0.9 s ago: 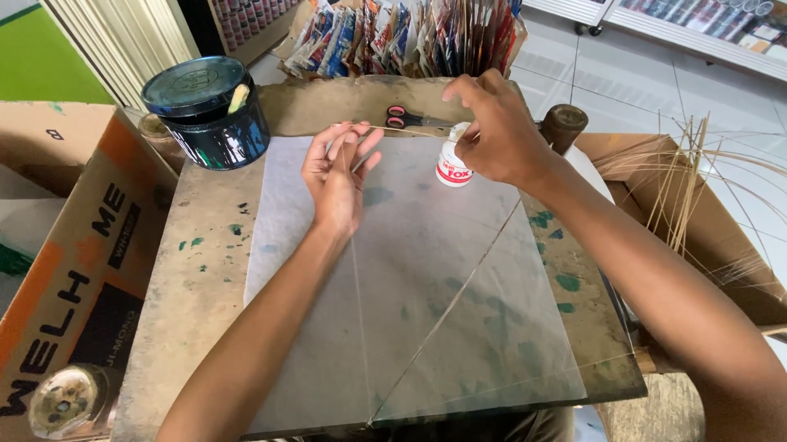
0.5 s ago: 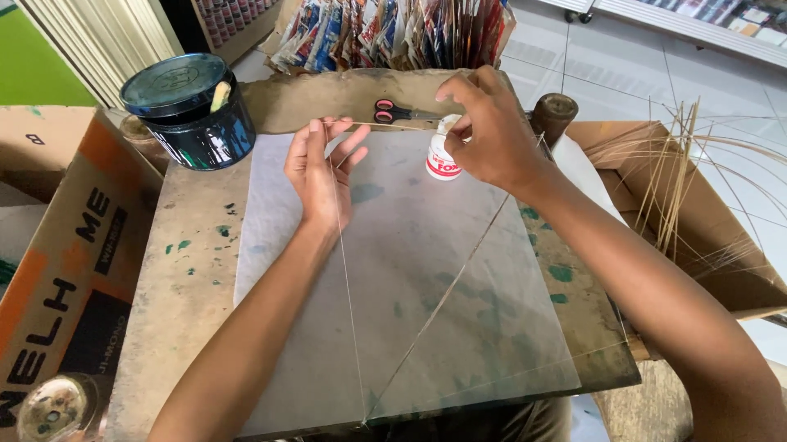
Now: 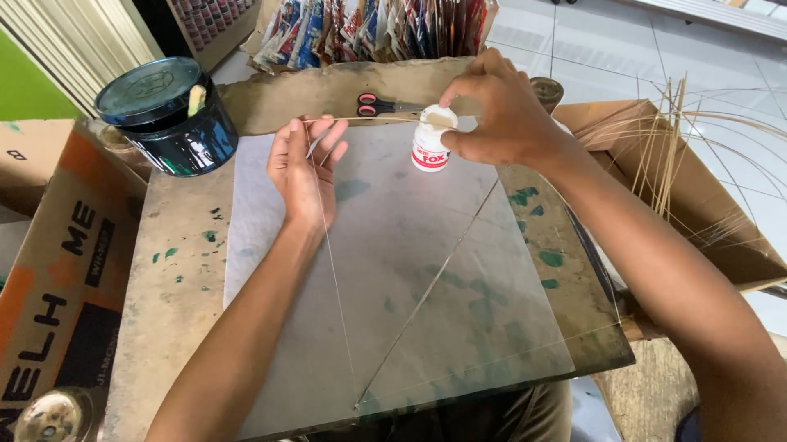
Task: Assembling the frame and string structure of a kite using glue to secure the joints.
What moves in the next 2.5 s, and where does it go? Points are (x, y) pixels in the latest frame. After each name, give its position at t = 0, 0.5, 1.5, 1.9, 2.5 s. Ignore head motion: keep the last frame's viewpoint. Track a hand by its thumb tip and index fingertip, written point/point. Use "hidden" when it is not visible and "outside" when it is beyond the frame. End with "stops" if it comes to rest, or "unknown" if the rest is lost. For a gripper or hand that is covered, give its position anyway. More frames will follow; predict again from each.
bamboo and string kite frame: (454, 250) (453, 248) (452, 257) (451, 259) (459, 267)
left hand: (297, 122)/(310, 122) (298, 123)/(309, 127) (287, 123)/(300, 128) (288, 122)/(299, 128) (315, 148)/(306, 130)
right hand: (451, 138)/(444, 109) (444, 158)/(434, 110) (333, 159)/(296, 128) (331, 159)/(299, 132) (332, 155)/(296, 126)

